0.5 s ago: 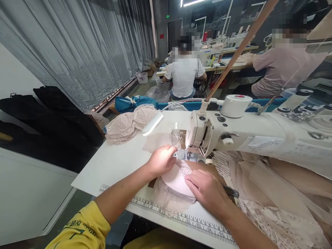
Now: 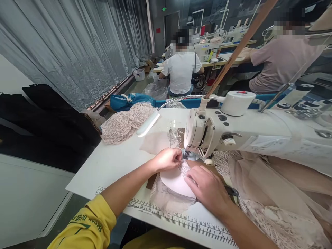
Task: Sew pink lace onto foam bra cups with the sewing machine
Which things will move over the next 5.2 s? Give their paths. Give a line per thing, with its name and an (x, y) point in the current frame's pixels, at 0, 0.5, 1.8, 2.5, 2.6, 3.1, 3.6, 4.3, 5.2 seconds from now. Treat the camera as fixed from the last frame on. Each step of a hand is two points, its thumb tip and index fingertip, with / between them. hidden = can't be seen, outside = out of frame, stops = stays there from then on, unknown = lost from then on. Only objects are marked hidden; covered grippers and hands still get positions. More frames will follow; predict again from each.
pink lace bra piece with two foam cups: (174, 169) (171, 170) (171, 159) (169, 160) (169, 160) (169, 161) (169, 161) (168, 159) (168, 157)
left hand: (178, 163)/(179, 162) (173, 152)/(177, 156) (178, 164)/(184, 159) (183, 170)/(185, 166) (183, 169)/(186, 165) (183, 171)/(188, 161) (185, 172)/(189, 160) (183, 168)/(188, 164) (183, 166)/(178, 167)
right hand: (188, 175)/(188, 178) (189, 173)/(187, 170) (196, 167)/(189, 162) (196, 171)/(187, 165) (197, 170)/(188, 165) (197, 169)/(188, 165) (197, 170)/(188, 165) (196, 171)/(186, 165) (194, 171)/(186, 164)

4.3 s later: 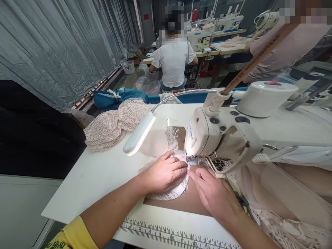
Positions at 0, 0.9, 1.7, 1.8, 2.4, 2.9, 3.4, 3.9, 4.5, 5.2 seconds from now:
pink lace bra piece with two foam cups: (167, 166) (167, 163) (168, 162) (167, 162) (166, 158) (166, 158) (167, 154) stops
left hand: (185, 178)/(190, 171) (185, 175)/(179, 175) (182, 172)/(189, 166) (183, 172)/(189, 166) (181, 167)/(186, 160) (180, 174)/(187, 170) (184, 175)/(188, 164) (184, 176)/(187, 162) (181, 175)/(176, 174) (179, 170)/(176, 175)
right hand: (200, 179)/(188, 171) (198, 179)/(187, 171) (199, 175)/(188, 166) (199, 175)/(189, 167) (198, 173)/(187, 166) (199, 176)/(187, 168) (199, 175)/(188, 166) (201, 181)/(189, 176) (199, 184)/(188, 181) (197, 184)/(185, 178)

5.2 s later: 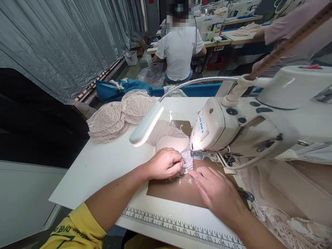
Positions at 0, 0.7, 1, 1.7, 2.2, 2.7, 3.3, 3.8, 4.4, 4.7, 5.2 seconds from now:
pink lace bra piece with two foam cups: (173, 147) (172, 147) (172, 147) (172, 146) (171, 142) (170, 139) (167, 154) (164, 154) (158, 149) (157, 148) (161, 155)
left hand: (183, 164)/(180, 168) (185, 174)/(189, 173) (185, 175)/(189, 172) (185, 170)/(192, 161) (183, 164)/(193, 159) (183, 161)/(192, 155) (186, 180)/(182, 167) (173, 179)/(179, 181) (181, 159)/(168, 162) (180, 160)/(168, 162) (180, 177)/(178, 178)
right hand: (201, 179)/(189, 172) (202, 182)/(190, 179) (205, 178)/(194, 173) (205, 177)/(193, 172) (206, 170)/(192, 160) (206, 170)/(192, 160) (205, 170)/(192, 164) (202, 171)/(192, 166) (192, 174)/(190, 163) (191, 168)/(188, 165) (206, 205)/(195, 193)

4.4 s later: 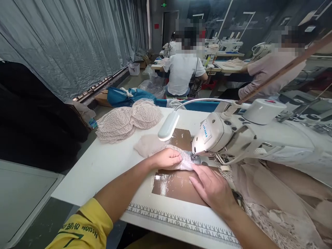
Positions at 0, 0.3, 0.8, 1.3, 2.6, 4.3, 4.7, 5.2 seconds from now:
pink lace bra piece with two foam cups: (165, 151) (164, 151) (167, 157) (168, 158) (166, 154) (167, 170) (170, 178) (171, 186)
dark metal thread snips: (237, 196) (237, 196) (237, 196) (237, 196) (237, 196) (216, 182) (197, 172) (191, 179)
left hand: (185, 160)/(174, 163) (184, 161)/(173, 162) (184, 176)/(182, 178) (191, 178)/(194, 172) (187, 171)/(193, 166) (177, 164)/(177, 154) (185, 176)/(182, 175) (188, 184)/(180, 185)
right hand: (194, 175)/(192, 164) (193, 169)/(190, 167) (206, 201)/(197, 191) (205, 194)/(194, 187) (203, 183)/(193, 174) (221, 186)/(211, 175) (196, 176)/(188, 166) (187, 179)/(181, 178)

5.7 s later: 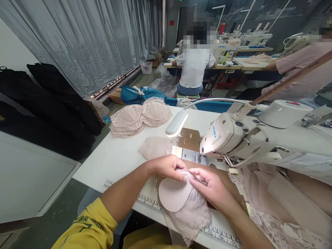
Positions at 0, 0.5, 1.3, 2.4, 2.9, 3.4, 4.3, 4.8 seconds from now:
pink lace bra piece with two foam cups: (176, 183) (181, 187) (177, 187) (178, 186) (183, 193) stops
dark metal thread snips: (197, 178) (196, 175) (198, 183) (184, 203) (190, 173) (193, 171) (196, 168) (194, 168)
left hand: (186, 182)/(188, 179) (183, 170)/(190, 161) (191, 182)/(185, 181) (172, 157)/(173, 148) (179, 157)/(177, 161) (184, 174)/(180, 173) (188, 174)/(186, 174) (172, 168)/(170, 166)
right hand: (190, 177)/(187, 174) (189, 174)/(195, 184) (195, 182)/(188, 175) (196, 202)/(189, 205) (182, 173)/(181, 173) (188, 170)/(184, 167) (190, 170)/(186, 164) unknown

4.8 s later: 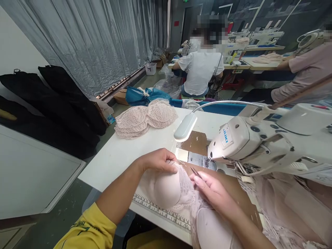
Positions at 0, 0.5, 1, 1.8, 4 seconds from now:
pink lace bra piece with two foam cups: (191, 202) (194, 205) (194, 204) (198, 206) (157, 174)
left hand: (178, 172)/(176, 171) (191, 178)/(189, 177) (193, 175)/(189, 177) (189, 181)/(183, 176) (140, 160)/(142, 159)

